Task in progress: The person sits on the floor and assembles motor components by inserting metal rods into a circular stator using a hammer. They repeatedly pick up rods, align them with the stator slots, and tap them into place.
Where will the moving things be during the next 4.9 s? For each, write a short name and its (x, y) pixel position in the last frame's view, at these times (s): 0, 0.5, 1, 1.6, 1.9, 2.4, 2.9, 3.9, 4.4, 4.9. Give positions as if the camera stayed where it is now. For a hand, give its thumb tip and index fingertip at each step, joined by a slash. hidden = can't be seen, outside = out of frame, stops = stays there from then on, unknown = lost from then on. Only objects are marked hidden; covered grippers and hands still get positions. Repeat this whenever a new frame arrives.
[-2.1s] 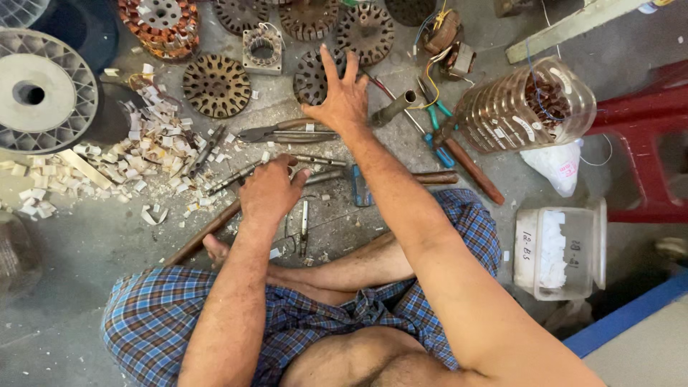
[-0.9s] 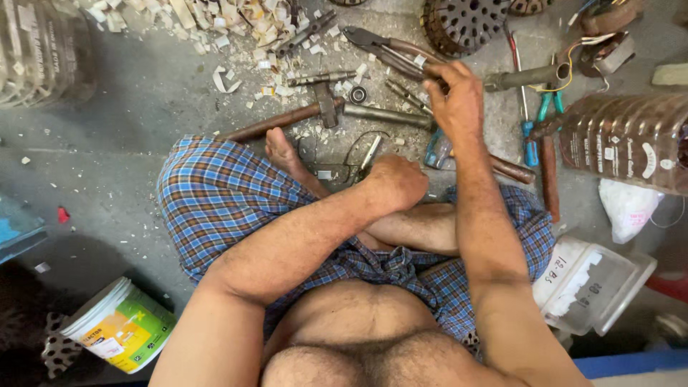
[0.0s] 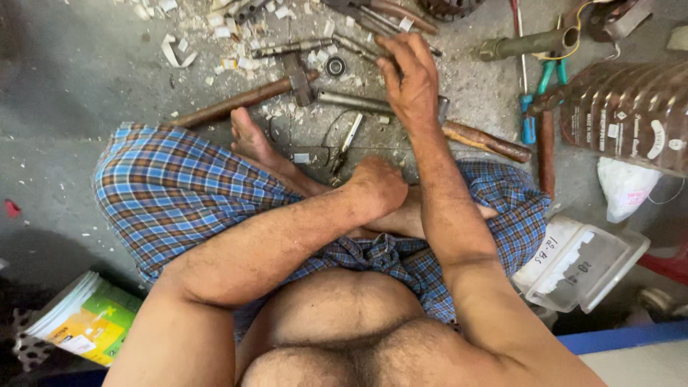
clear plastic jar: (11, 27) (11, 27) (11, 27) (11, 27) (11, 27) outside (23, 45) (37, 51) (21, 55) hidden
bunch of steel shafts: hidden hidden hidden hidden outside outside (104, 86) (132, 106) (53, 65) (53, 65)
short steel shaft with shiny end: (347, 142) (351, 146) (371, 81) (388, 58) (398, 45) stops
left hand: (393, 197)/(390, 196) (424, 253)/(417, 253) (419, 244)/(414, 243) outside outside (6, 130)/outside outside outside outside unknown
right hand: (374, 64)/(378, 43) (358, 149)/(347, 136) (375, 86)/(380, 68) (320, 107)/(315, 93) (226, 108)/(206, 74) (48, 15)/(57, 1) outside (73, 43)/outside (37, 23)/outside outside

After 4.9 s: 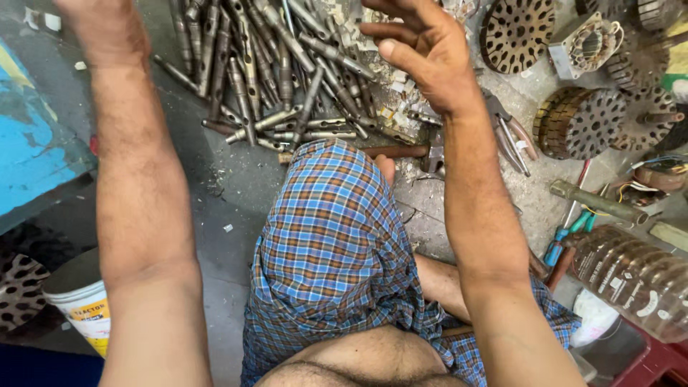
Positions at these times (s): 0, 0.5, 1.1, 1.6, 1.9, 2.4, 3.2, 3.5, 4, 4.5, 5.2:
right hand: (383, 49)/outside (404, 103)/(399, 84) (396, 142)/(397, 126) (397, 122)/(424, 84) (373, 67)/(371, 50) (312, 65)/(329, 55) (317, 67)/(334, 52) (311, 80)/(323, 69) (316, 63)/(331, 61) (308, 64)/(329, 57) (409, 218)/(417, 205)

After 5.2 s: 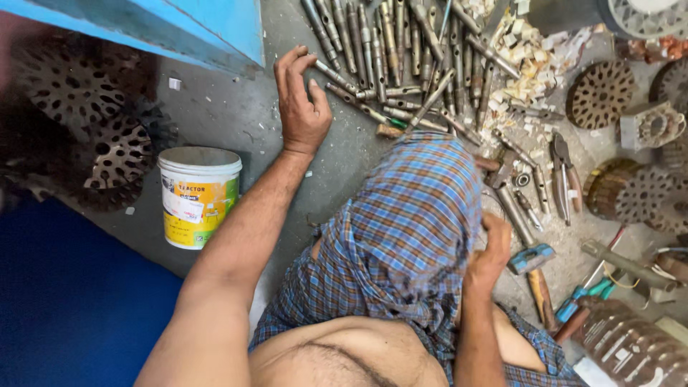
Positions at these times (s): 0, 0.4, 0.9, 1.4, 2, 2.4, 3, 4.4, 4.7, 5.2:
hollow steel shaft: hidden hidden hidden hidden hidden (569, 277) (512, 291) hidden hidden hidden
long steel shaft: hidden hidden hidden (323, 51) (305, 22) stops
left hand: (311, 88)/(312, 59) (307, 91)/(312, 65) (294, 57)/(325, 31) (318, 65)/(321, 55) (402, 131)/(399, 111) (576, 291)/(589, 266) (543, 288)/(535, 287) (581, 313)/(571, 304) (588, 312)/(571, 301) (589, 309)/(574, 299)
right hand: (473, 226)/(483, 216) (468, 246)/(458, 239) (474, 241)/(460, 234) (456, 245)/(454, 245) (485, 253)/(489, 247) (537, 303)/(576, 297) (500, 306)/(496, 293) unknown

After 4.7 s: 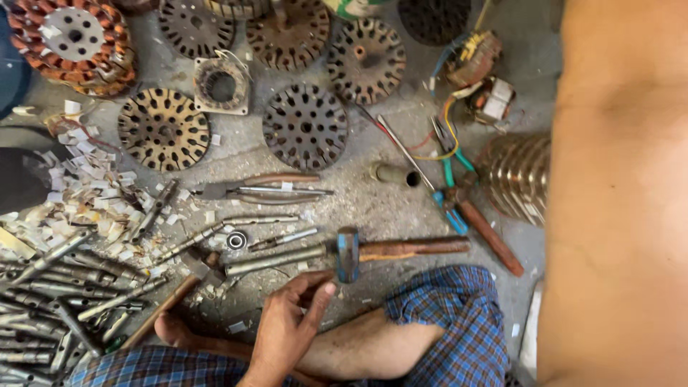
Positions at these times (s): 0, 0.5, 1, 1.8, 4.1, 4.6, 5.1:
hollow steel shaft: hidden hidden hidden hidden (248, 274) (239, 279) (239, 284)
blue-grey slotted stator: hidden hidden (477, 6) (300, 305) (266, 148) (278, 228) (277, 277)
left hand: (331, 285)/(328, 275) (330, 278)/(329, 267) (331, 284)/(333, 268) (274, 302)/(282, 291) (265, 270)/(273, 278) (257, 271)/(263, 271) (266, 280)/(257, 278)

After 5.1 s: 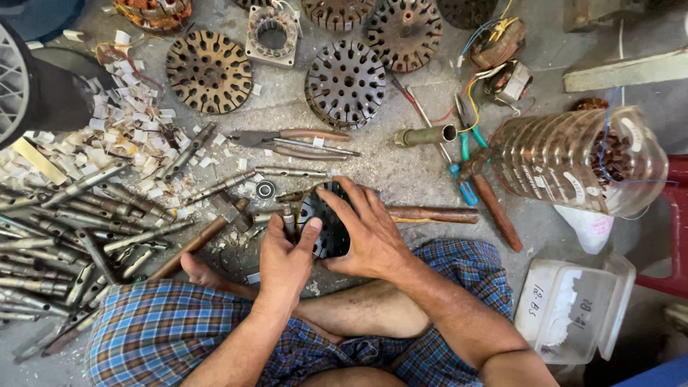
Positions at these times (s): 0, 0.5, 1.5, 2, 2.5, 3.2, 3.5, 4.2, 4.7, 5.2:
hollow steel shaft: (289, 224) (285, 222) (318, 208) (315, 206) (307, 218) (287, 241) (289, 268) (294, 306) (314, 283) (345, 333)
blue-grey slotted stator: (326, 220) (323, 219) (353, 86) stops
dark brown stator with green edge: hidden hidden hidden hidden outside (387, 225) (384, 259) (390, 348) (384, 287) (391, 322)
left hand: (317, 221)/(306, 220) (313, 220)/(303, 221) (339, 209)/(335, 216) (337, 203)/(330, 210) (332, 218)/(329, 220) (331, 251)/(327, 229) (339, 280)/(331, 259) (345, 313)/(347, 290) (346, 301)/(354, 264) (382, 335)/(387, 313)

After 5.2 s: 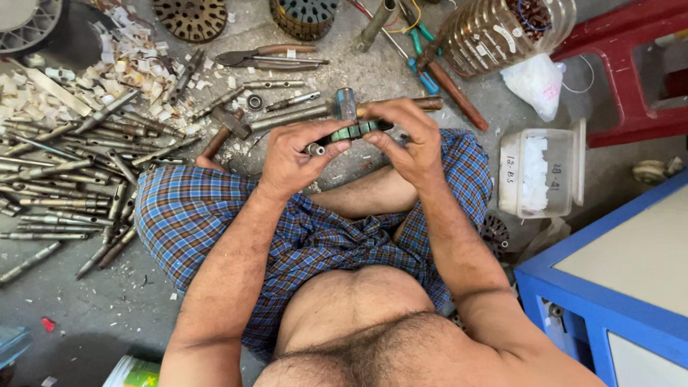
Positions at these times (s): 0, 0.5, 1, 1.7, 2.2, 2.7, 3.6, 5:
hollow steel shaft: (315, 149) (329, 150) (312, 125) (374, 62) hidden hidden hidden hidden
dark brown stator with green edge: (353, 132) (359, 139) (334, 150) (378, 92) (377, 88) (377, 89) (375, 90) (378, 84)
blue-headed hammer with wooden handle: (371, 108) (371, 108) (386, 103) (451, 55) (433, 33) (443, 36) (437, 39) (444, 42)
left hand: (347, 146)/(346, 122) (357, 147)/(352, 127) (338, 135)/(312, 120) (381, 83)/(360, 66) (386, 123)/(357, 67) stops
right hand: (366, 138)/(374, 108) (372, 134)/(377, 124) (386, 115)/(381, 98) (421, 86)/(436, 76) (404, 72)/(409, 54) (406, 67)/(408, 53) (406, 69)/(412, 54) (413, 77)/(416, 63)

